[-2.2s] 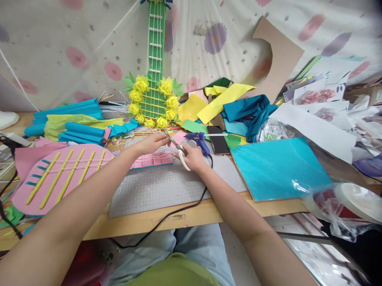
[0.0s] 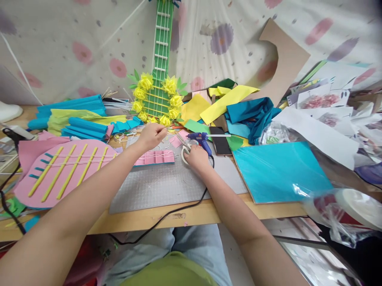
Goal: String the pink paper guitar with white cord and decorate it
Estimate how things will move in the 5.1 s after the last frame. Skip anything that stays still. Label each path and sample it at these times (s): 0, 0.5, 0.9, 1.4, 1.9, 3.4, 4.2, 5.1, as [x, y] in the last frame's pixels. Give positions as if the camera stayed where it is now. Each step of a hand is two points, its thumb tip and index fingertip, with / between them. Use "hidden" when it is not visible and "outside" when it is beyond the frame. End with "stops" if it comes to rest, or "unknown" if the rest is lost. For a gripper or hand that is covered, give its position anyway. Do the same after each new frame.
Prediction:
thin wooden stick: [170, 130] [158, 140] [162, 140] [183, 170] [178, 160] [173, 163] stops
left hand: [165, 130]/[157, 136] [151, 100]/[147, 114] [132, 97]/[135, 112] [168, 163]/[169, 143] [164, 152]/[162, 137] [157, 132]/[158, 134] [158, 144]/[167, 145] [150, 137]/[160, 131]
right hand: [184, 152]/[191, 149] [163, 142]/[164, 133] [171, 154]/[176, 159] [177, 161]/[181, 168] [175, 152]/[177, 156] [168, 153]/[170, 156] [169, 151]/[172, 153] [170, 151]/[172, 153]

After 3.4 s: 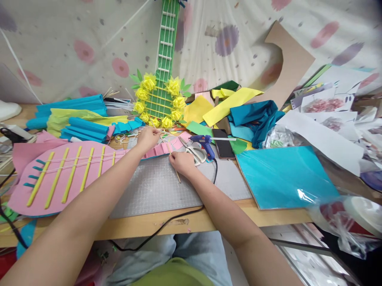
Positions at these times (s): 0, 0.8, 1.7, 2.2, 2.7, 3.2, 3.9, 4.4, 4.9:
thin wooden stick: [175, 165] [176, 165] [177, 166] [175, 166] [179, 168] [191, 167] [166, 132] [174, 140] [171, 141]
left hand: [159, 134]/[160, 136] [160, 146]/[169, 146] [152, 139]/[162, 132] [153, 142]/[161, 136] [165, 146]/[172, 143] [173, 153]/[174, 156] [157, 141]/[158, 143] [163, 151]/[163, 155] unknown
right hand: [171, 155]/[172, 158] [171, 153]/[174, 155] [173, 153]/[174, 155] [169, 154]/[171, 154] [171, 152]/[173, 157] [177, 155]/[179, 160] [187, 152]/[187, 150] [191, 155]/[192, 153] [186, 161]/[188, 154]

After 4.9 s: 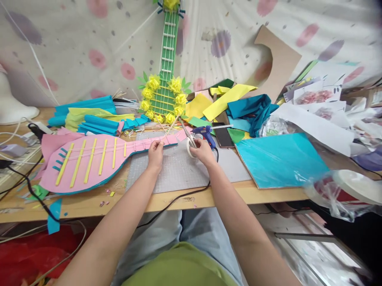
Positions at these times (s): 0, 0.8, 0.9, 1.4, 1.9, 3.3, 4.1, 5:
white-handled scissors: [190, 138] [174, 150] [174, 149] [176, 150] [178, 149] [180, 151] stops
right hand: [190, 148]/[190, 143] [171, 154]/[178, 152] [171, 153]/[177, 153] [176, 152]/[179, 152] [179, 152]/[181, 151] [180, 153]/[183, 152] stops

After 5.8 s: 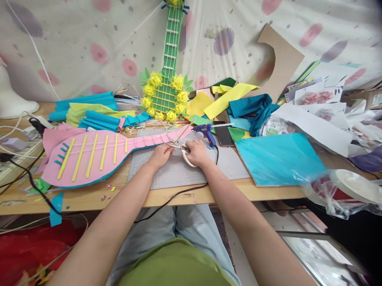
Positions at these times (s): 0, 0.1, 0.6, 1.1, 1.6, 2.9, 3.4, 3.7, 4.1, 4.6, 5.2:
thin wooden stick: [181, 133] [181, 134] [179, 130] [180, 132] [179, 133] [180, 132] [177, 131] [173, 128] [180, 131] stops
left hand: [173, 147]/[171, 155] [173, 147]/[171, 155] [170, 143]/[171, 148] [171, 144]/[173, 150] [170, 145]/[169, 152] [170, 145]/[172, 151] [169, 142]/[170, 148] [167, 140]/[169, 143] [170, 143]/[173, 145] [168, 142]/[170, 146] [173, 142]/[173, 148]

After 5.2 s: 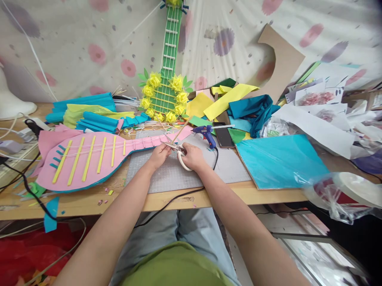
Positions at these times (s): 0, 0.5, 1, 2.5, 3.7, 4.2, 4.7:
white-handled scissors: [179, 151] [178, 149] [179, 150] [180, 151] [179, 150] [192, 154] [197, 161]
thin wooden stick: [179, 133] [176, 130] [180, 134] [179, 133] [179, 132] [169, 128] [167, 140]
left hand: [173, 144]/[173, 150] [168, 144]/[170, 144] [168, 147]/[170, 152] [169, 147]/[167, 154] [168, 146]/[169, 152] [162, 142]/[164, 145] [170, 152]/[169, 150]
right hand: [179, 154]/[181, 152] [180, 152]/[182, 151] [178, 152]/[183, 151] [181, 153]/[184, 152] [180, 153]/[183, 152] [192, 158]/[195, 150] [175, 140]/[175, 140]

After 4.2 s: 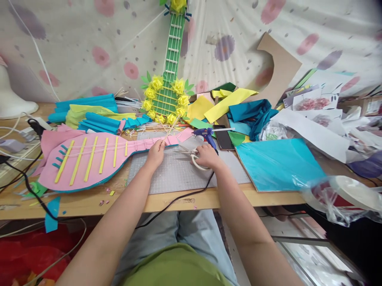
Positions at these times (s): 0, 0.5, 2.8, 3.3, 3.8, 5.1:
white-handled scissors: [193, 156] [198, 163] [198, 163] [198, 158] [191, 141] [183, 147]
thin wooden stick: [171, 130] [169, 142] hidden [170, 134] [169, 132] [172, 132]
left hand: [164, 143]/[166, 147] [171, 153]/[170, 152] unknown
right hand: [193, 159]/[196, 152] [177, 142]/[177, 142] [187, 149]/[185, 148] [200, 162]/[200, 154] [187, 148]/[193, 141] [183, 151]/[185, 148]

